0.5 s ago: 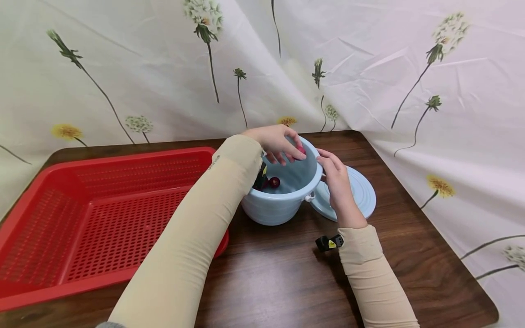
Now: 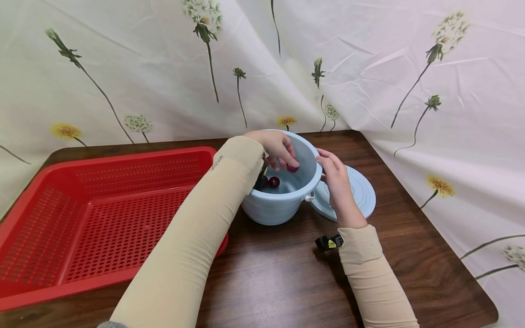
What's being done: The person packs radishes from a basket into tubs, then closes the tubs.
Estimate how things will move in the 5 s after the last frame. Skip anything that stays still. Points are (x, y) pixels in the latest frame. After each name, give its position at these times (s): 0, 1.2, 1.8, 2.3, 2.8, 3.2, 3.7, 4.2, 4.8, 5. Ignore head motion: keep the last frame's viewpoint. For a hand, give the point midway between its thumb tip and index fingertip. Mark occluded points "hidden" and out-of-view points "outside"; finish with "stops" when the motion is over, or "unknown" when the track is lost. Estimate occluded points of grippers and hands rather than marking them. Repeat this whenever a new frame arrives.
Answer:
red radish: (293, 167) hidden (281, 191) stops
light blue round lid: (346, 193) (346, 193) (346, 193) (346, 193) (346, 193) (344, 192) (349, 192) (360, 181) (359, 163) (353, 158)
left hand: (286, 162) (344, 137) (365, 173) (334, 179) (322, 183) (324, 184) (334, 182) (360, 189) (367, 179) (356, 172)
right hand: (307, 153) (356, 134) (381, 135) (379, 148) (363, 165) (357, 170) (368, 169) (382, 158) (381, 141) (377, 137)

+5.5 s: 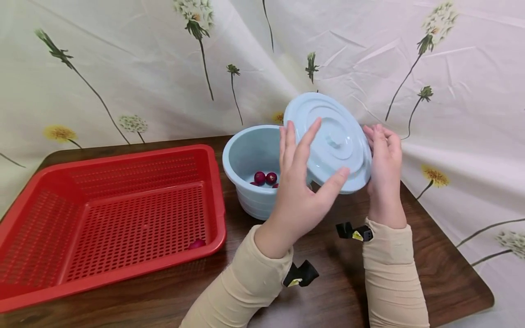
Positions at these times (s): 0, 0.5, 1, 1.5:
light blue round lid: (327, 142) (309, 140) (283, 143) (273, 152)
left hand: (323, 146) (278, 127) (240, 121) (228, 127)
right hand: (365, 127) (349, 128) (324, 134) (315, 138)

